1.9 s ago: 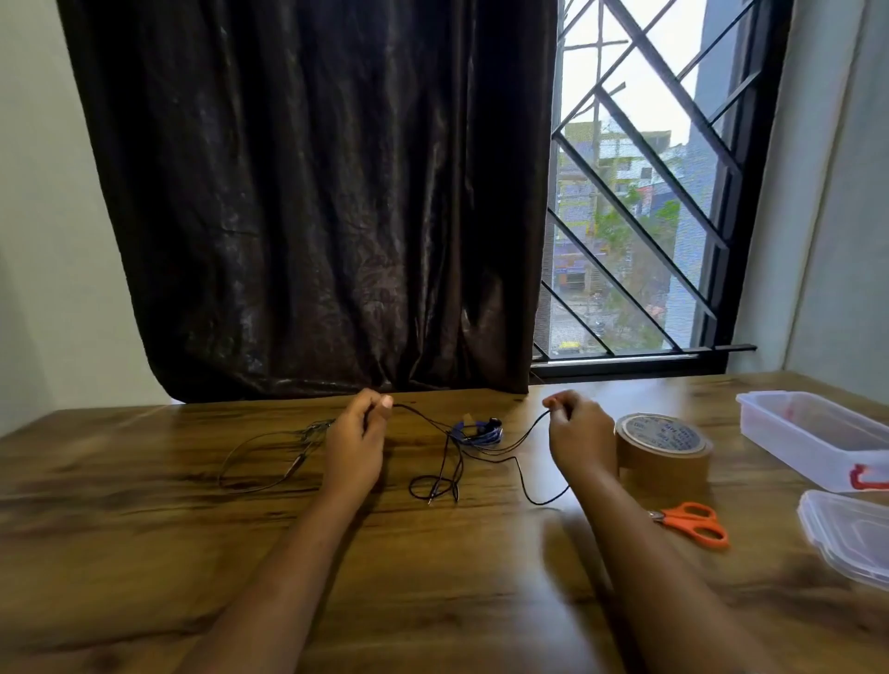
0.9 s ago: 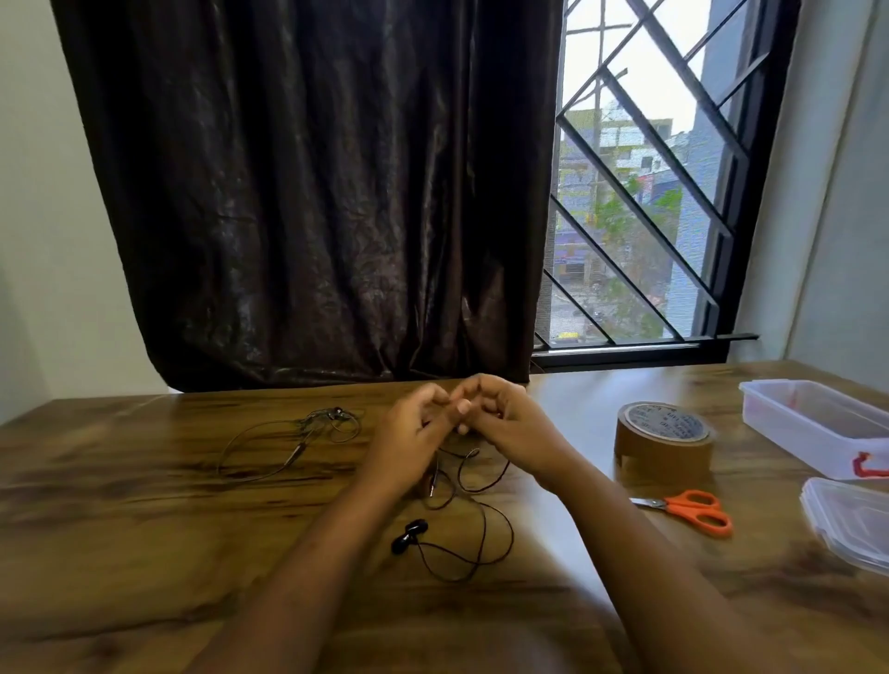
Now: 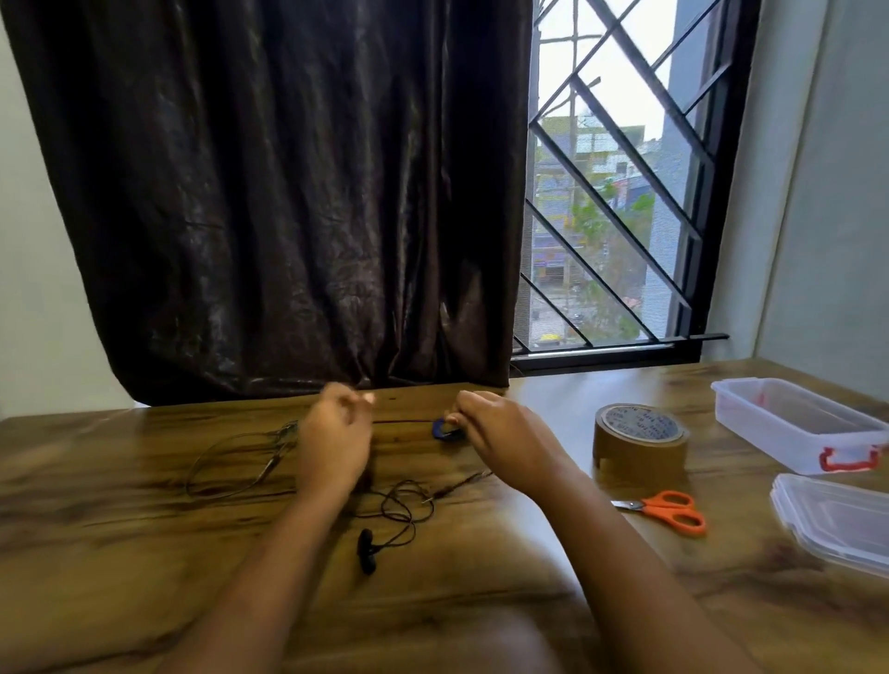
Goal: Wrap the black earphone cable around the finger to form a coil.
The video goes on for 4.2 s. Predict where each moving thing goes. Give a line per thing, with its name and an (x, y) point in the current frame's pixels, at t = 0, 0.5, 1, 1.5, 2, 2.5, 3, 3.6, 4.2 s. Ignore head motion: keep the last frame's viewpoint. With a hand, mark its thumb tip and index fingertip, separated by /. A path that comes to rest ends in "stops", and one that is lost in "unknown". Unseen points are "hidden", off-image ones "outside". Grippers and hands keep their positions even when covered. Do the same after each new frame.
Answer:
black wired earphones: (403, 497) (426, 496) (367, 494) (404, 505) (362, 488) (394, 504) (385, 496) (401, 500) (401, 502)
left hand: (366, 393)/(366, 402) (431, 392)/(451, 414) (332, 400)/(337, 404) (440, 409)/(456, 417) (287, 388)/(300, 394) (441, 424)/(441, 427) (375, 420)/(380, 426) (430, 416)/(449, 428) (431, 426)/(443, 410)
right hand: (447, 413)/(453, 424) (434, 414)/(436, 413) (442, 417)/(454, 421) (437, 412)/(438, 413) (441, 414)/(449, 420) (436, 436)/(420, 436) (505, 399)/(487, 398) (458, 413)/(446, 402) (462, 416)/(433, 417)

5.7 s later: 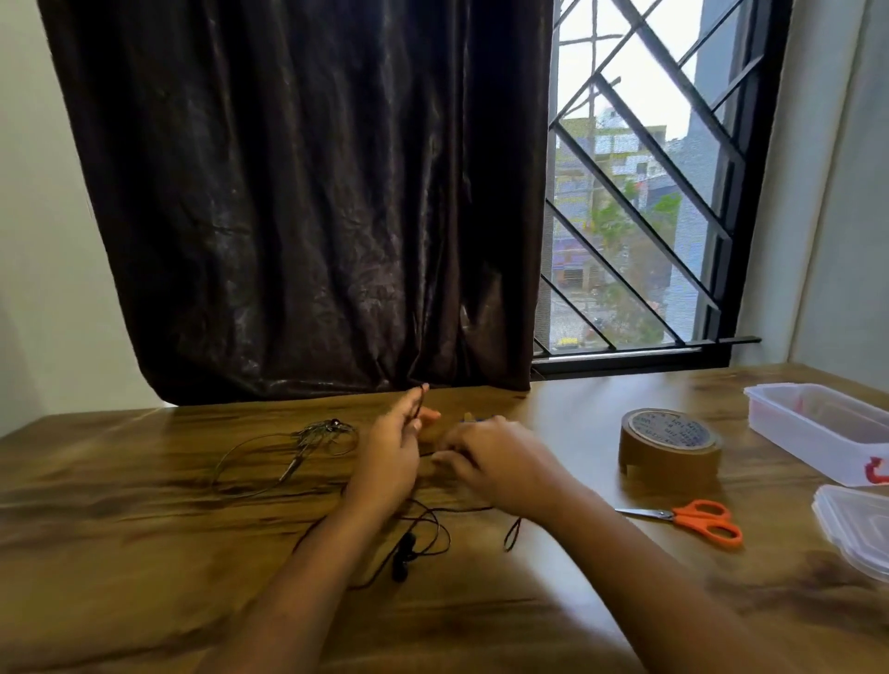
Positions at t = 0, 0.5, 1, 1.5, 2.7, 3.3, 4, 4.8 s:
black wired earphones: (421, 514) (445, 509) (424, 500) (424, 511) (425, 508) (467, 466) (413, 476) (476, 445)
left hand: (416, 414)/(427, 374) (469, 420)/(497, 441) (410, 381)/(412, 350) (437, 413)/(436, 368) (431, 404)/(424, 355) (475, 439)/(518, 433) (377, 386)/(382, 354) (468, 407)/(506, 436)
right hand: (430, 447)/(431, 451) (514, 396)/(519, 406) (433, 445)/(433, 430) (453, 417)/(445, 434) (428, 462)/(431, 484) (489, 393)/(495, 396) (408, 471)/(405, 490) (484, 395)/(478, 410)

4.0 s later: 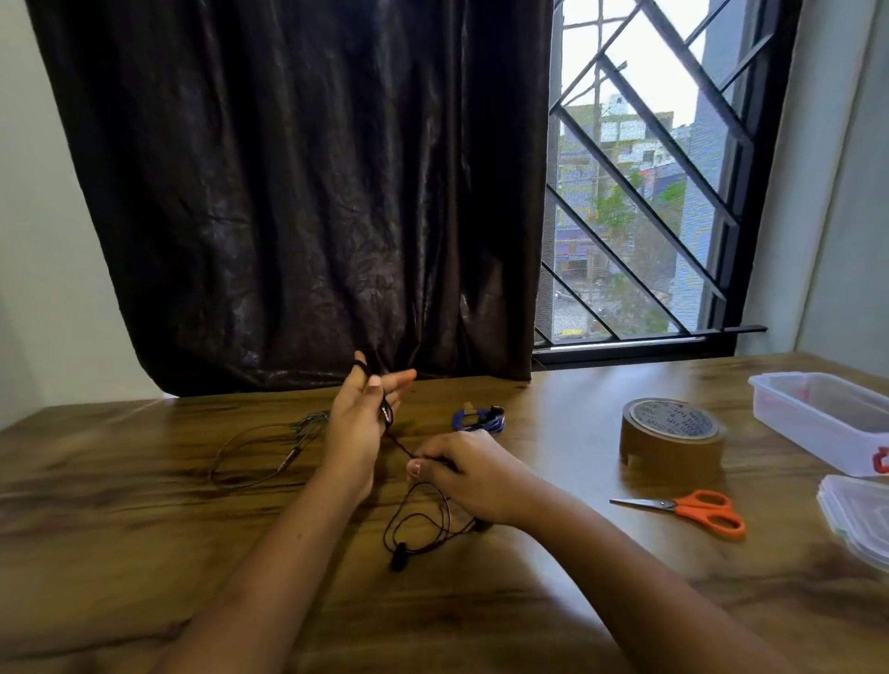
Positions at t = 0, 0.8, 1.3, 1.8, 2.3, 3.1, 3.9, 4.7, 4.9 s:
black wired earphones: (410, 466) (473, 435) (402, 422) (442, 438) (430, 400) (423, 469) (442, 460) (434, 443) (432, 441)
left hand: (373, 375)/(378, 343) (464, 396)/(503, 425) (402, 388)/(415, 378) (453, 402)/(483, 428) (434, 373)/(462, 357) (444, 425)/(460, 453) (448, 418)/(460, 437) (434, 401)/(457, 419) (436, 405)/(460, 418)
right hand: (404, 461)/(401, 480) (481, 384)/(475, 400) (421, 447)/(427, 464) (462, 398)/(459, 403) (457, 425)/(443, 439) (434, 453)/(426, 457) (458, 408)/(446, 424) (446, 428)/(438, 400) (458, 416)/(455, 404)

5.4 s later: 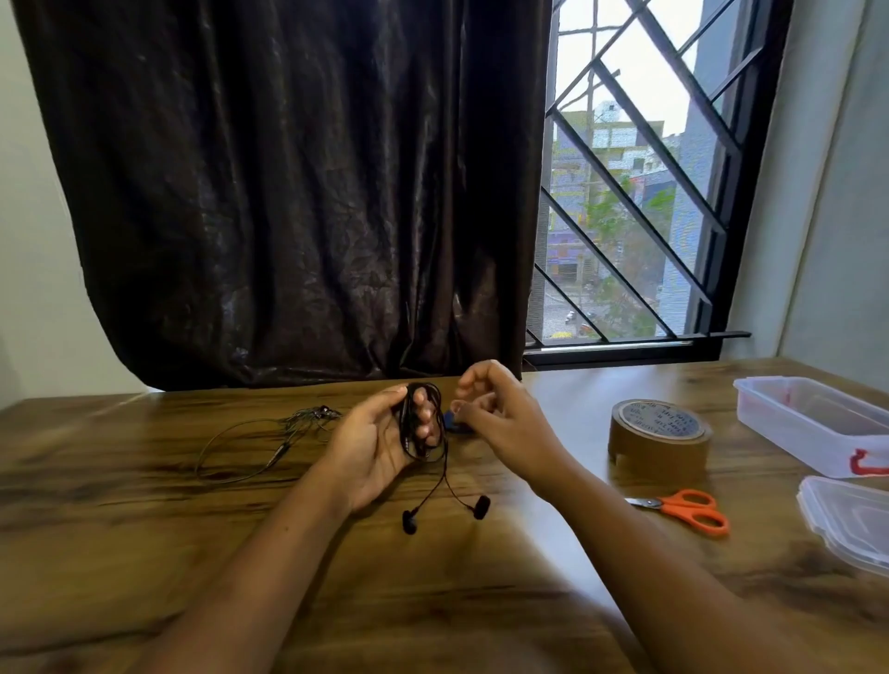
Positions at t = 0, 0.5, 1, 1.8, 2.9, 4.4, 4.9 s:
black wired earphones: (421, 428) (428, 421) (425, 437) (436, 427) (441, 431) (499, 454) (478, 500)
left hand: (409, 389)/(433, 397) (422, 389)/(467, 386) (422, 406)/(450, 399) (422, 404)/(435, 393) (413, 396)/(437, 414) (364, 389)/(373, 359) (448, 382)/(462, 330)
right hand: (454, 404)/(455, 387) (444, 408)/(428, 417) (442, 416)/(436, 414) (430, 440)/(437, 426) (510, 363)/(491, 375) (539, 365)/(522, 369) (411, 459)/(411, 397)

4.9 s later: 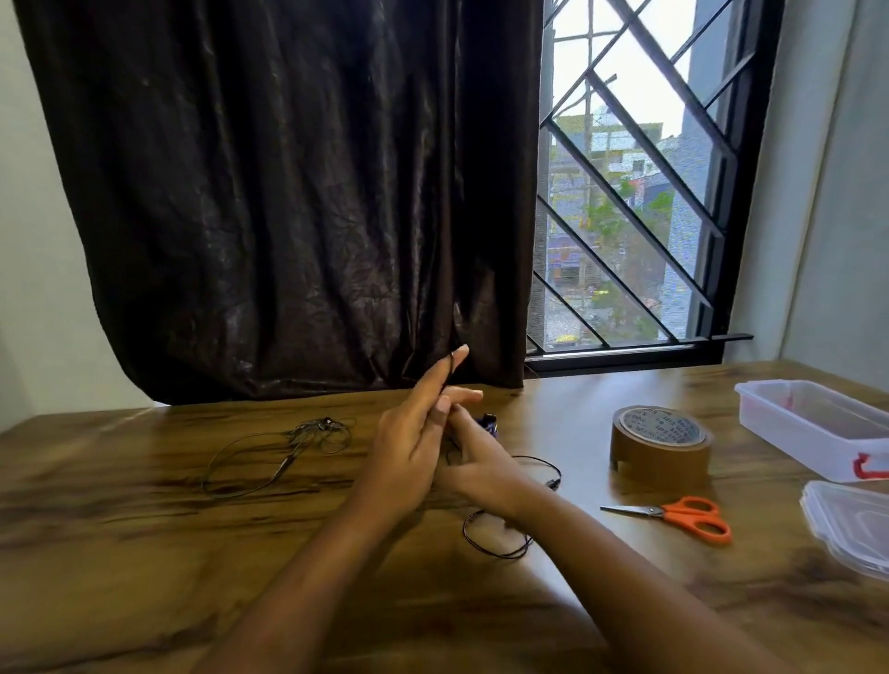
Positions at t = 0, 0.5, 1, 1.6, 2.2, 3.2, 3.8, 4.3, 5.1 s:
black wired earphones: (479, 511) (497, 478) (476, 492) (502, 472) (437, 438) (450, 451) (396, 426) (452, 452) (405, 466)
left hand: (447, 394)/(460, 343) (411, 436)/(432, 419) (402, 375)/(429, 353) (419, 418)/(445, 405) (442, 396)/(474, 376) (460, 404)/(496, 390) (401, 395)/(404, 362) (447, 412)/(481, 433) (425, 436)/(455, 449)
right hand: (413, 471)/(412, 409) (470, 403)/(480, 417) (449, 421)/(448, 447) (477, 385)/(471, 399) (458, 419)/(453, 441) (469, 401)/(461, 421) (399, 464)/(411, 481) (467, 398)/(476, 414) (435, 425)/(435, 429)

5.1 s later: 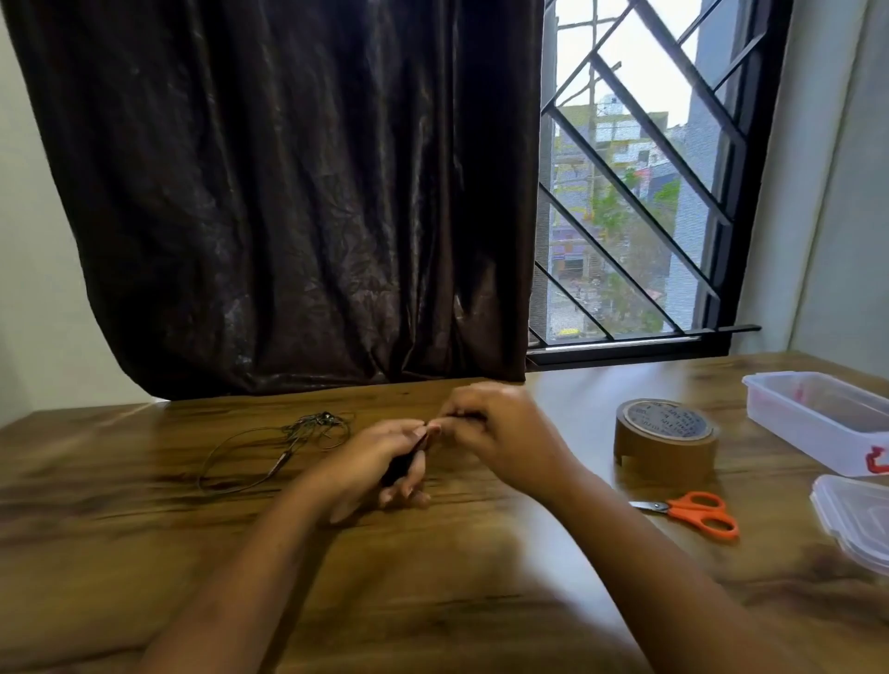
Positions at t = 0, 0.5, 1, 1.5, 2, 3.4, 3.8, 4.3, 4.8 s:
black wired earphones: (403, 461) (413, 428) (422, 427) (444, 425) (436, 451) (425, 450) (433, 454) (427, 458) (426, 450)
left hand: (423, 431)/(454, 444) (425, 391)/(462, 381) (417, 385)/(455, 381) (416, 403)/(438, 432) (434, 407)/(447, 430) (413, 387)/(424, 409) (426, 399)/(439, 429) (411, 399)/(433, 404) (409, 391)/(424, 406)
right hand: (433, 419)/(433, 424) (455, 399)/(438, 400) (432, 413)/(413, 432) (462, 400)/(454, 427) (447, 420)/(448, 441) (410, 437)/(410, 448) (433, 445)/(439, 399) (435, 409)/(416, 409) (446, 433)/(442, 428)

